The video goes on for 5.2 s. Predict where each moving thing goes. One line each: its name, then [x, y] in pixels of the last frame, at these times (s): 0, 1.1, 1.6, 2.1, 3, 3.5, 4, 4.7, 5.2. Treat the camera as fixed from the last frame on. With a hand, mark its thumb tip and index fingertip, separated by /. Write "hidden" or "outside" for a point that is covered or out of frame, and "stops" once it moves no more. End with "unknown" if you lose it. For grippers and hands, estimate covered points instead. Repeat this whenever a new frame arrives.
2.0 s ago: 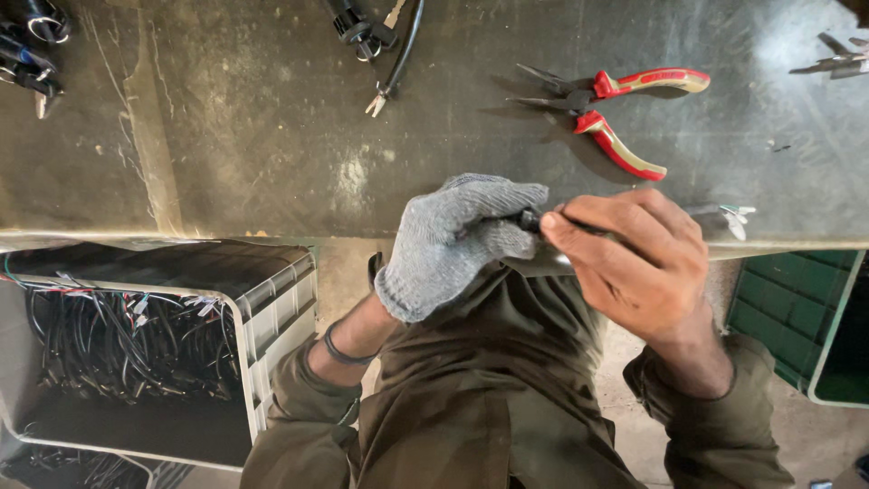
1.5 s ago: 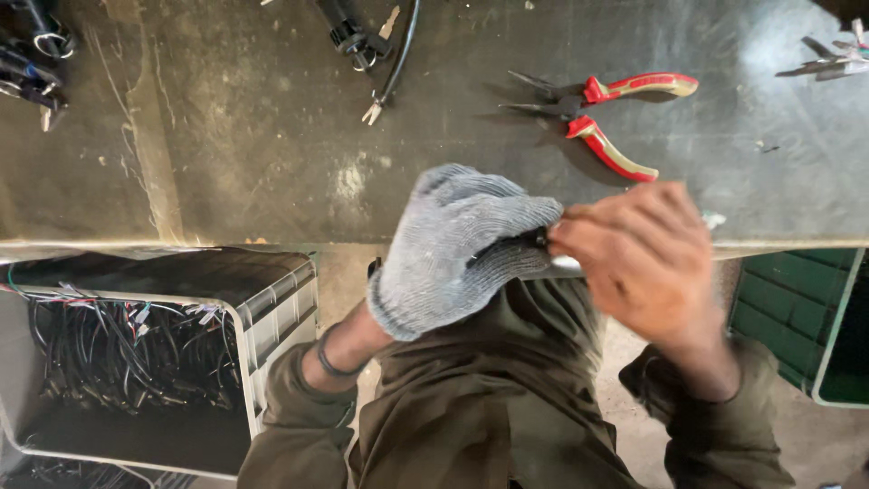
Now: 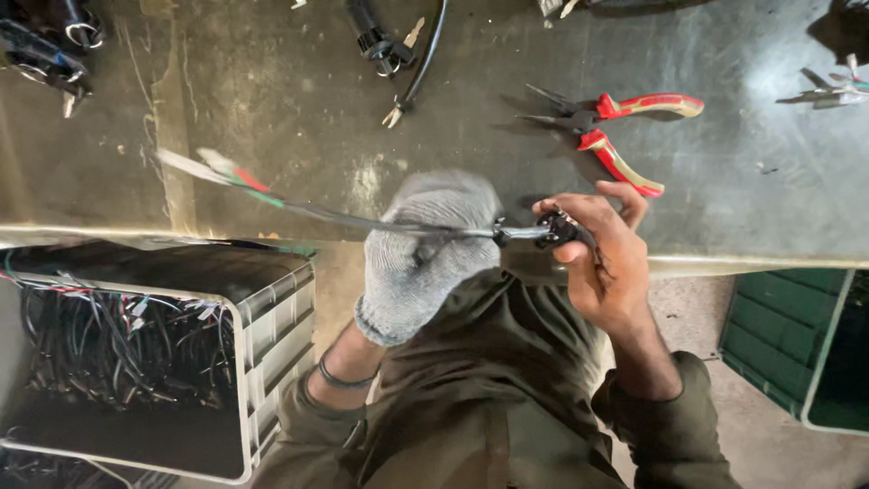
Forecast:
red-handled needle-nose pliers: [597, 122] [597, 122] [597, 122] [597, 122] [691, 215] [591, 237] [590, 240] [591, 239] [588, 256]
black ignition switch with cable: [509, 232] [556, 218] [530, 261] [546, 213] [568, 228] [564, 250] [562, 231] [564, 215] [572, 265]
left hand: [492, 264]/[477, 230] [557, 270]/[558, 192] [533, 311]/[558, 273] [545, 240]/[560, 219] [579, 274]/[566, 215] [571, 310]/[559, 214] [561, 274]/[544, 177] [530, 243]/[545, 178] [547, 319]/[567, 228]
right hand: [558, 239]/[558, 202] [559, 248]/[544, 254] [544, 292]/[523, 281] [551, 247]/[535, 213] [608, 216]/[602, 207] [556, 221]/[590, 220] [563, 229]/[574, 208] [572, 233]/[593, 222] [533, 237]/[566, 224]

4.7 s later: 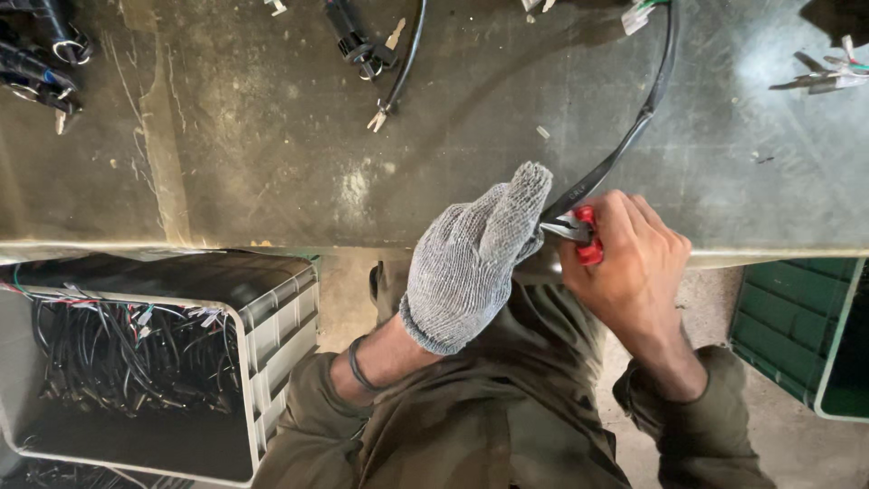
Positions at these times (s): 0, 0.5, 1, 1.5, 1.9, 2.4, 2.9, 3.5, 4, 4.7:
red-handled needle-nose pliers: [584, 235] [582, 253] [564, 207] [642, 140] stops
black ignition switch with cable: [557, 212] [564, 264] [511, 167] outside outside stops
black ignition switch with cable: hidden hidden hidden hidden [587, 160] [517, 222] [540, 219] [662, 299] [476, 183] [499, 222]
left hand: [524, 241]/[535, 176] [542, 318]/[559, 225] [496, 242]/[489, 171] [411, 170]/[378, 103] [567, 191]/[548, 122] [569, 245]/[575, 233] [517, 242]/[527, 202] [611, 335]/[608, 292] [531, 207]/[523, 180] [530, 248]/[509, 183]
right hand: [568, 228]/[589, 217] [529, 234]/[561, 220] [555, 203]/[580, 184] outside [646, 153]/[672, 149] [533, 280]/[522, 246] [538, 243]/[564, 242] [855, 330]/outside [526, 228]/[540, 180] [564, 230]/[568, 189]

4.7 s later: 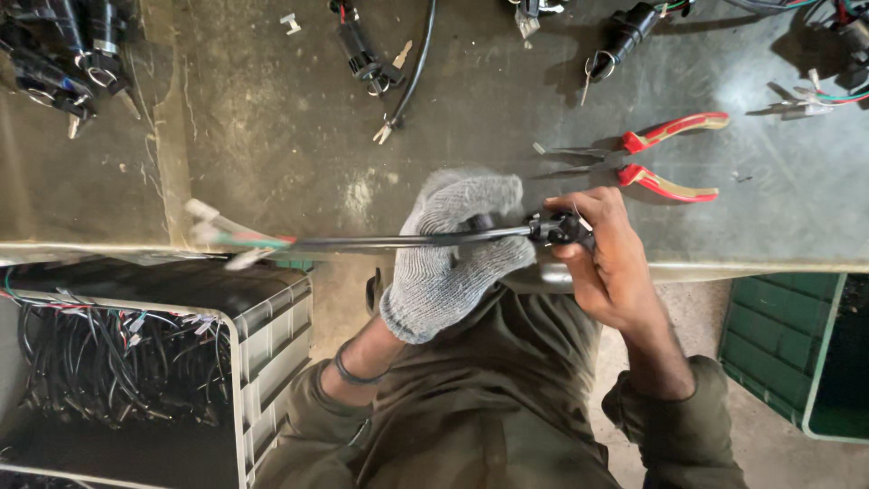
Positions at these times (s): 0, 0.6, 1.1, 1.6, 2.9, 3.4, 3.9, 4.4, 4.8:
red-handled needle-nose pliers: [631, 159] [631, 159] [631, 159] [631, 159] [575, 236] [567, 242] [567, 246] [574, 256] [559, 209]
black ignition switch with cable: [496, 234] [522, 217] [518, 212] [504, 220] [544, 246] [541, 229] [550, 213] [557, 260] [541, 184]
left hand: [526, 257]/[506, 196] [537, 247]/[543, 207] [535, 261]/[554, 212] [522, 263]/[528, 258] [552, 298]/[534, 189] [538, 272]/[517, 192] [499, 251]/[518, 198] [540, 317]/[556, 221] [498, 227]/[486, 145]
right hand: [558, 243]/[561, 204] [556, 247]/[545, 214] [540, 235]/[522, 228] [519, 268]/[503, 267] [536, 217]/[579, 224] [548, 251]/[549, 216] [556, 245]/[575, 228] [505, 242]/[549, 224] [542, 219]/[571, 195]

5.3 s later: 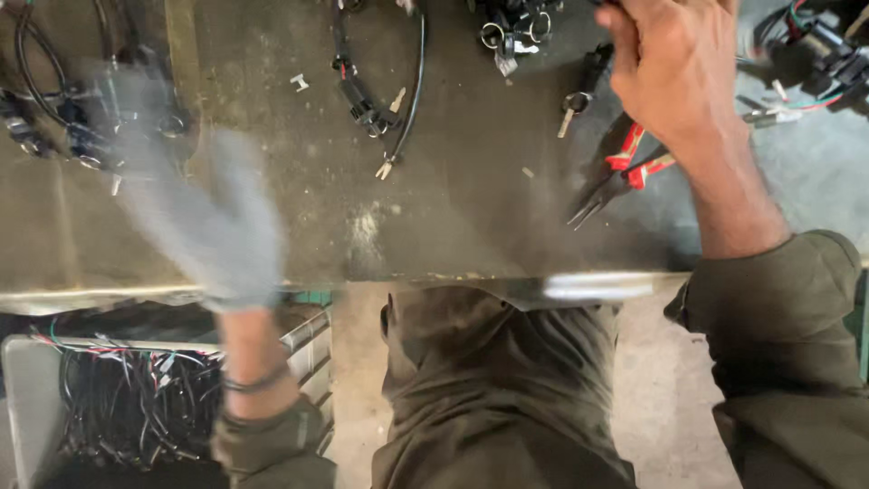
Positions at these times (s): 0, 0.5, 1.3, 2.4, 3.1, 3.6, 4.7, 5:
black ignition switch with cable: [597, 68] [597, 68] [597, 68] [607, 51] hidden hidden hidden hidden
black ignition switch with cable: hidden [527, 213] [523, 254] hidden [566, 227] [559, 251] [584, 250] [586, 298]
left hand: [239, 152]/[159, 112] [577, 256]/[545, 177] [457, 179]/[483, 184] [477, 235]/[472, 208] [545, 249]/[551, 199] [544, 271]/[540, 210] [556, 304]/[553, 228] [546, 312]/[536, 259]
right hand: [623, 36]/[623, 20] [622, 157]/[620, 148] [514, 269]/[518, 261] [672, 31]/[657, 18] [582, 224]/[590, 212] [583, 250]/[597, 236] [630, 253]/[671, 220] [613, 315]/[652, 247]

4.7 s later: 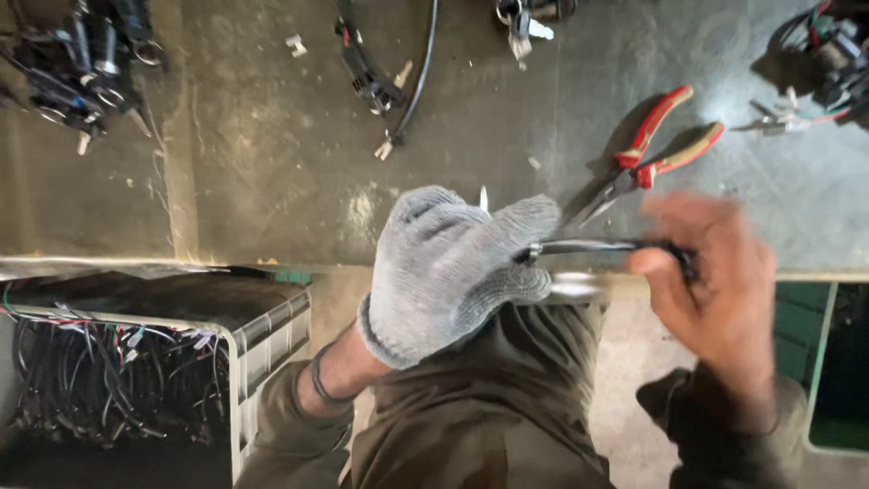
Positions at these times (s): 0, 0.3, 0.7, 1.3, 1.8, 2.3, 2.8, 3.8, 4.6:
black ignition switch with cable: [584, 247] [583, 295] [542, 273] [494, 247] [512, 258] [524, 245] [553, 248] [538, 251] [531, 237]
left hand: [554, 301]/[560, 223] [542, 308]/[537, 254] [519, 322]/[516, 318] [511, 264]/[503, 240] [528, 270]/[507, 239] [530, 267]/[514, 204] [537, 279]/[540, 238] [534, 294]/[539, 236] [519, 267]/[522, 216]
right hand: [626, 252]/[670, 222] [607, 313]/[650, 248] [723, 210]/[855, 120] [556, 263]/[553, 221] [554, 258]/[548, 227] [540, 265]/[545, 232] [562, 275]/[522, 258] [560, 272]/[515, 269] [560, 257]/[512, 238]

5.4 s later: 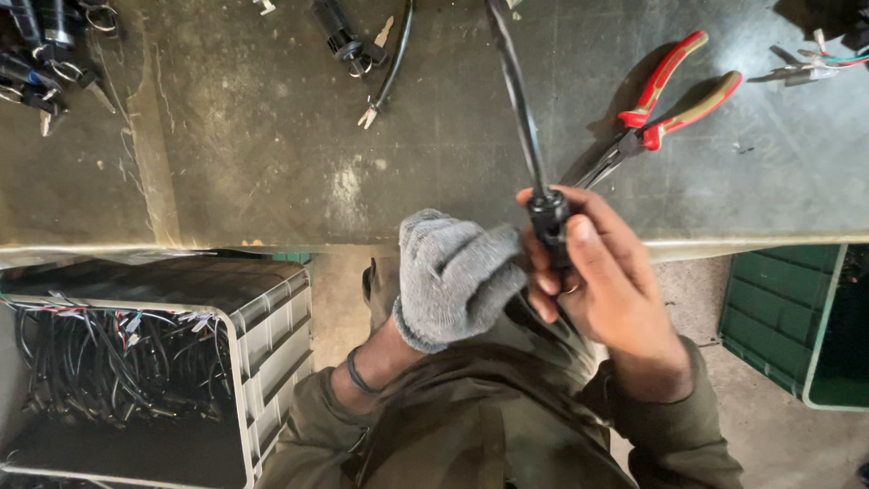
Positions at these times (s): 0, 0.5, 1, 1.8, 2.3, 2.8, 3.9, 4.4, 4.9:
black ignition switch with cable: hidden hidden hidden [659, 198] [633, 199] [529, 177] [519, 186] [520, 186] [512, 222]
left hand: [518, 269]/[511, 234] [519, 232]/[511, 190] [524, 226]/[518, 179] [506, 222]/[530, 205] [462, 238]/[437, 107] [490, 181]/[519, 142] [472, 134]/[505, 118] [496, 179]/[513, 153] [495, 183]/[502, 152]

